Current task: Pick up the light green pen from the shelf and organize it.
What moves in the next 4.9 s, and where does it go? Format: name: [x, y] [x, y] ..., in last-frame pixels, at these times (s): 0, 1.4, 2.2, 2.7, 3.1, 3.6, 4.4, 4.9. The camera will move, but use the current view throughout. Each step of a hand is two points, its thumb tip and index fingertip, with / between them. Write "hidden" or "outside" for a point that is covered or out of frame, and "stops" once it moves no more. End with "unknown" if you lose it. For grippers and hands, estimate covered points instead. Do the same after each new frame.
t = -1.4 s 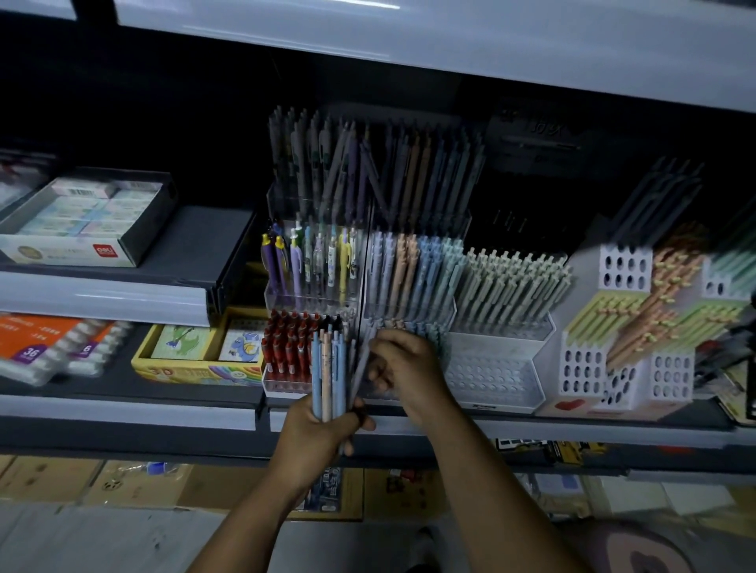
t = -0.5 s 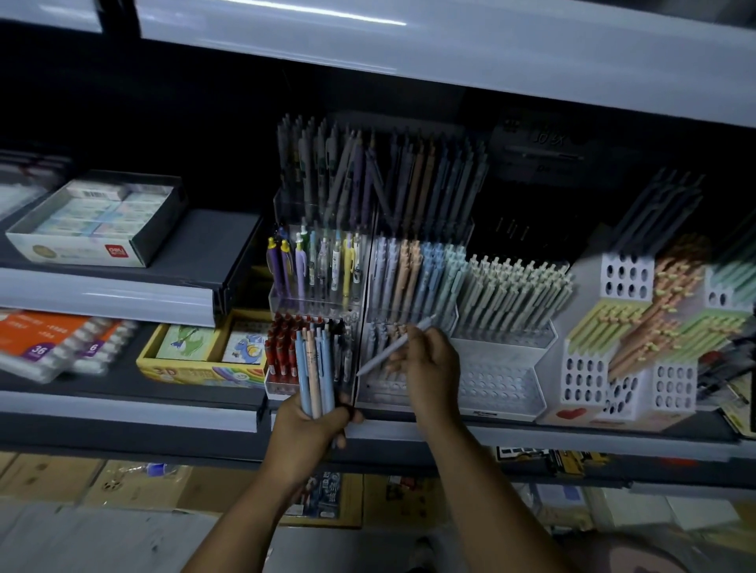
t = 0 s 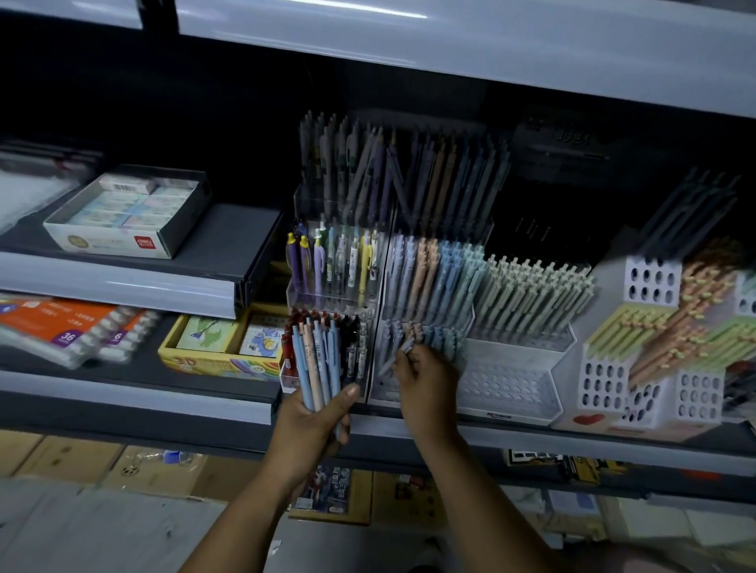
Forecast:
bunch of pastel pens: [317, 366] [333, 364] [326, 370] [322, 373] [329, 373] [362, 378] [345, 376] [340, 378]
lavender pen: hidden [387, 366] [403, 355] [394, 362] hidden hidden hidden hidden
light blue pen: hidden hidden hidden hidden hidden [390, 372] [441, 358] [430, 353]
light blue pen: [302, 371] [319, 365] [309, 374] [307, 377] [312, 377] [346, 379] [332, 376] [323, 378]
left hand: [356, 386]/[345, 407] [364, 379]/[380, 399] [361, 395]/[354, 413] [357, 396]/[357, 400] [363, 396]/[360, 402] [392, 405]/[397, 427] [377, 398]/[378, 398] [373, 392]/[374, 417]
right hand: [400, 352]/[400, 368] [408, 334]/[396, 341] [412, 339]/[409, 346] [401, 352]/[405, 358] [395, 353]/[402, 356] [397, 363]/[393, 365] [448, 350]/[449, 364] [425, 350]/[430, 369]

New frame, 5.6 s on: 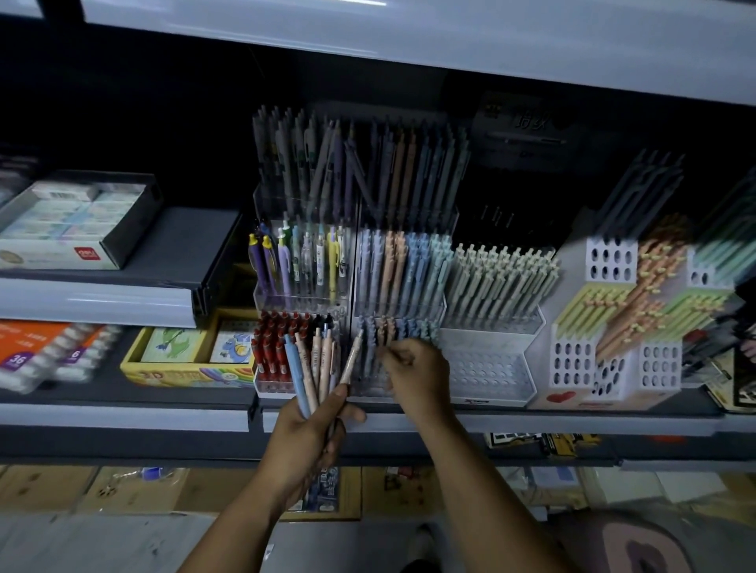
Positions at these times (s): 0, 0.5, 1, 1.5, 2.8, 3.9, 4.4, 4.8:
bunch of pastel pens: [315, 378] [309, 378] [299, 379] [298, 376] [319, 372] [288, 374] stops
pale pink pen: [350, 366] [357, 369] [397, 347] [388, 346] hidden hidden hidden hidden
lavender pen: hidden hidden hidden [330, 365] [356, 364] [398, 344] [398, 343] [380, 357]
light blue pen: hidden hidden hidden hidden [345, 365] [320, 359] stops
light blue pen: [297, 379] [293, 379] [284, 380] [280, 380] [302, 376] [271, 379] stops
left hand: [339, 385]/[358, 415] [338, 386]/[359, 411] [333, 392]/[336, 398] [329, 384]/[336, 414] [345, 382]/[364, 413] [314, 379]/[329, 383] [319, 381]/[333, 389] [318, 382]/[333, 391]
right hand: [381, 348]/[381, 355] [363, 363]/[362, 366] [406, 338]/[407, 348] [380, 353]/[385, 369] [361, 356]/[360, 366] [387, 355]/[393, 370] [393, 352]/[398, 366] [383, 354]/[390, 373]

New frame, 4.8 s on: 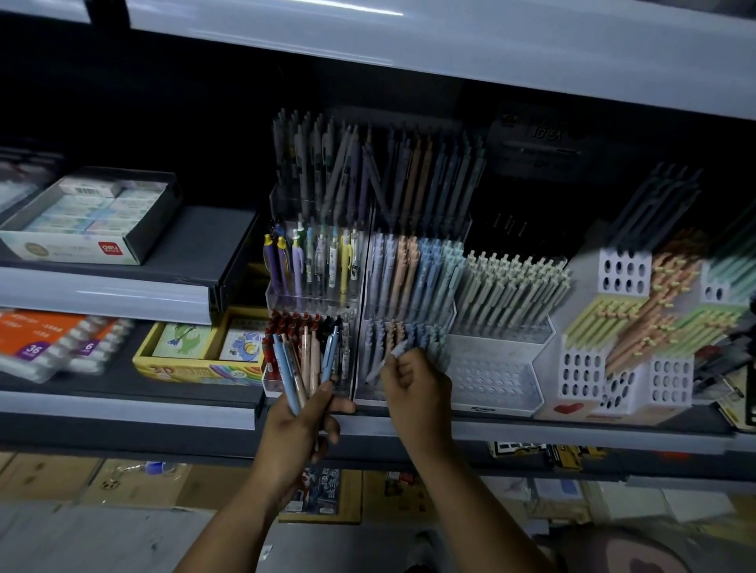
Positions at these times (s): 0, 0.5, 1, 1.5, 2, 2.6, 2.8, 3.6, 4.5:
bunch of pastel pens: [302, 376] [299, 375] [320, 376] [334, 376] [339, 372] [337, 380] [343, 381] [344, 380] [323, 374]
lavender pen: [389, 360] [371, 360] hidden hidden hidden hidden hidden hidden hidden
light blue pen: [328, 362] [326, 361] [349, 363] [381, 362] [428, 356] [433, 350] [433, 351] hidden hidden
pale pink pen: hidden hidden hidden hidden hidden [355, 385] [358, 391] [363, 382] [407, 356]
light blue pen: [287, 378] [283, 378] [304, 377] [321, 376] [326, 372] [322, 376] [329, 378] [332, 379] [312, 373]
left hand: [327, 383]/[341, 393] [325, 381]/[345, 397] [345, 384]/[360, 405] [363, 389]/[370, 413] [361, 384]/[362, 410] [352, 386]/[374, 384] [358, 390]/[376, 381] [364, 395]/[379, 424] [336, 378]/[360, 386]
right hand: [392, 358]/[398, 377] [366, 366]/[373, 379] [371, 354]/[368, 368] [388, 355]/[382, 370] [435, 350]/[437, 364] [424, 358]/[431, 372] [421, 357]/[425, 371] [373, 363]/[373, 374] [416, 348]/[422, 364]

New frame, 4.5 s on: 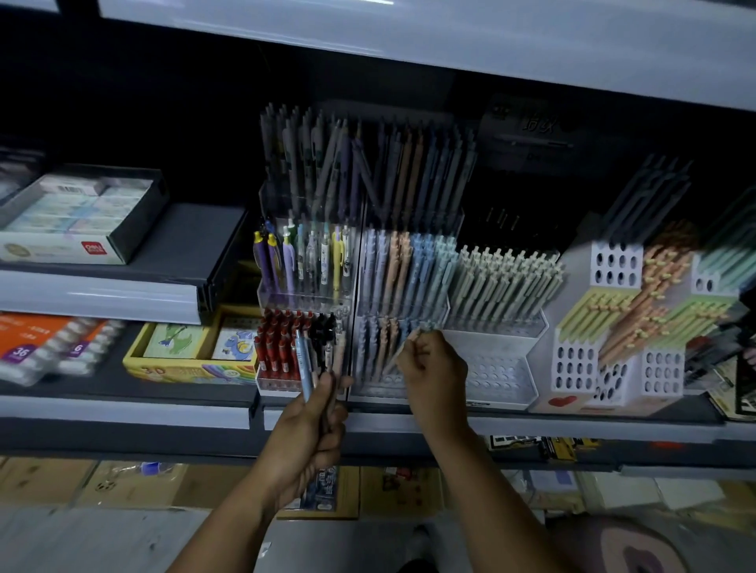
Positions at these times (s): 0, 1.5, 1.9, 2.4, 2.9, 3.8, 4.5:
bunch of pastel pens: [317, 372] [329, 377] [321, 374] [308, 372] [311, 371] [322, 372] [340, 378]
pale pink pen: [338, 360] [362, 370] [367, 360] [396, 357] [393, 351] [390, 353] hidden
pale pink pen: hidden [335, 375] [328, 370] [313, 365] [328, 361] [339, 359] [372, 364]
light blue pen: [305, 371] [325, 378] [315, 375] [303, 373] [302, 374] [310, 372] [340, 378]
left hand: [330, 376]/[354, 383] [350, 389]/[350, 417] [344, 387]/[351, 402] [324, 380]/[342, 380] [322, 381]/[331, 398] [329, 378]/[344, 395] [359, 383]/[361, 411]
right hand: [410, 344]/[416, 360] [362, 361]/[364, 376] [365, 352]/[363, 361] [410, 345]/[405, 351] [392, 352]/[394, 362] [381, 361]/[387, 371] [372, 356]/[377, 370]

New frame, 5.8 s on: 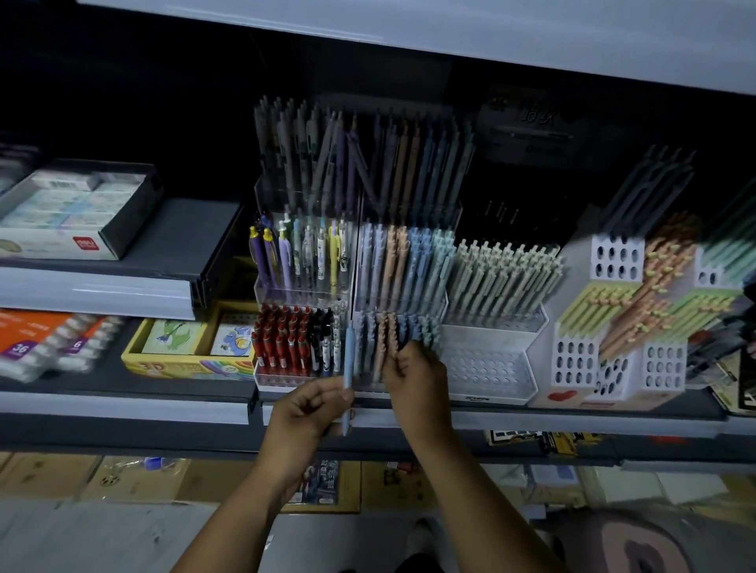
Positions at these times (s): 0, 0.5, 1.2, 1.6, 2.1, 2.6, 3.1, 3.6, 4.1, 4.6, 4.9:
light blue pen: [348, 376] [375, 375] [421, 352] [419, 346] [412, 347] hidden hidden hidden hidden hidden hidden
left hand: [345, 396]/[348, 384] [369, 399]/[371, 386] [366, 409]/[369, 405] [361, 395]/[358, 391] [343, 396]/[349, 396] [326, 390]/[331, 389] [154, 494]/[140, 477] unknown
right hand: [390, 359]/[395, 367] [390, 351]/[389, 358] [435, 340]/[430, 349] [414, 346]/[420, 362] [404, 352]/[410, 368] [396, 362]/[401, 372] [190, 463]/[180, 442] unknown

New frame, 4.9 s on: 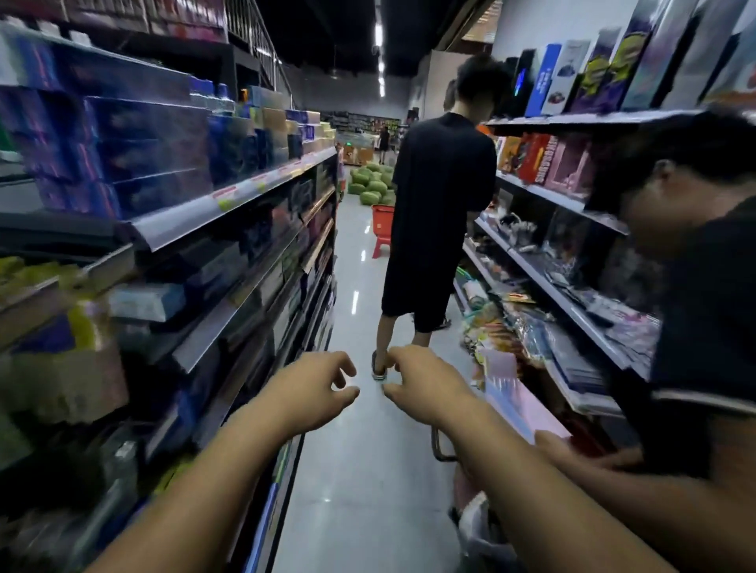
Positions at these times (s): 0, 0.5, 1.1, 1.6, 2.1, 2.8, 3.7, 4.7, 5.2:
left hand: [361, 390]/[356, 377] [409, 250]/[408, 248] [456, 209]/[456, 209] [502, 186]/[504, 185] [545, 182]/[548, 181] [580, 196]/[575, 198] [586, 200]/[585, 200] [603, 202]/[596, 202] [598, 206]/[601, 201]
right hand: [386, 380]/[388, 361] [418, 258]/[423, 255] [467, 211]/[471, 210] [510, 190]/[516, 189] [558, 184]/[564, 183] [594, 196]/[600, 200] [608, 199]/[606, 201] [608, 204]/[607, 202] [614, 204]/[610, 202]

